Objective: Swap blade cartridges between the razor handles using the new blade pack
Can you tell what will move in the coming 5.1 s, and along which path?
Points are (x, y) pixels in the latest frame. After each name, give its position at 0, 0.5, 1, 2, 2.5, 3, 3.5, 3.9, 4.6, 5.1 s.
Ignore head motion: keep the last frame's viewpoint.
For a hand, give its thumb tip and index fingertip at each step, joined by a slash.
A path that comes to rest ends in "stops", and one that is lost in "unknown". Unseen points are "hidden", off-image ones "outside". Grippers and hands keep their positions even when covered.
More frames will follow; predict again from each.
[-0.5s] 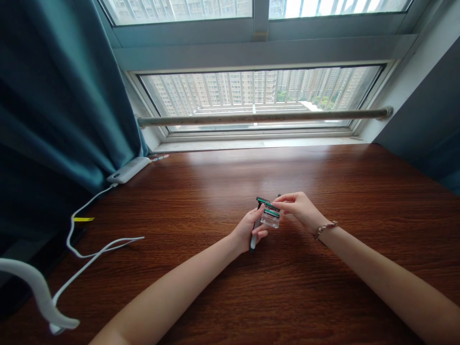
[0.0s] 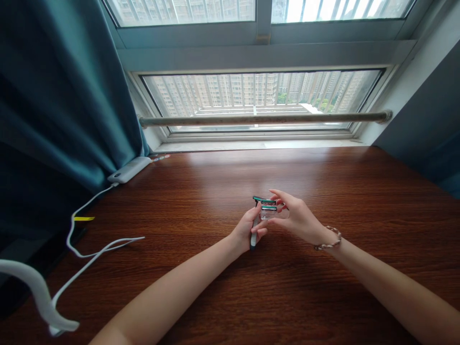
grey razor with green head: (256, 220) (258, 222) (259, 222) (258, 225) (258, 225) (260, 225) (260, 227) (270, 233) (337, 198) (358, 202)
clear blade cartridge pack: (269, 210) (333, 196) (377, 202) (380, 204) stops
white toothbrush: (310, 224) (310, 224) (310, 224) (304, 222) (339, 210) (371, 207) stops
left hand: (262, 203)/(273, 202) (261, 204)/(274, 207) (261, 204)/(274, 207) (260, 204)/(273, 209) (261, 205)/(274, 210) (263, 208)/(274, 210) (264, 209)/(273, 210) (270, 212)/(277, 213) (273, 217)/(287, 217) (274, 217)/(288, 220)
right hand: (270, 221)/(269, 191) (338, 204)/(336, 179) (386, 211)/(379, 185) (309, 229)/(308, 222) (344, 217)/(341, 218) (374, 215)/(371, 215) (361, 214)/(360, 208) (272, 246)/(273, 252) (338, 208)/(339, 211) (360, 210)/(363, 215)

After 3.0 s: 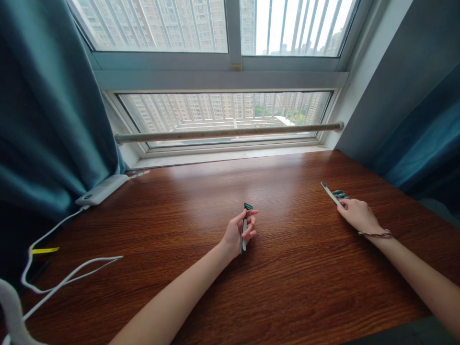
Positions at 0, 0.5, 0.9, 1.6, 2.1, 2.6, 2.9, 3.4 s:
grey razor with green head: (244, 226) (245, 228) (253, 231) (308, 195) (327, 197) (325, 197) (326, 202) (326, 202)
left hand: (247, 211)/(257, 212) (248, 212)/(257, 212) (253, 214)/(260, 214) (257, 218)/(269, 217) (257, 218)/(270, 219) (263, 223)/(272, 226) (263, 230)/(262, 212) (259, 268)/(265, 242)
right hand: (339, 207)/(338, 207) (328, 206)/(328, 202) (258, 244)/(259, 250) (311, 204)/(313, 206) (329, 203)/(332, 208) (328, 204)/(330, 203) (277, 232)/(275, 208) (243, 287)/(228, 253)

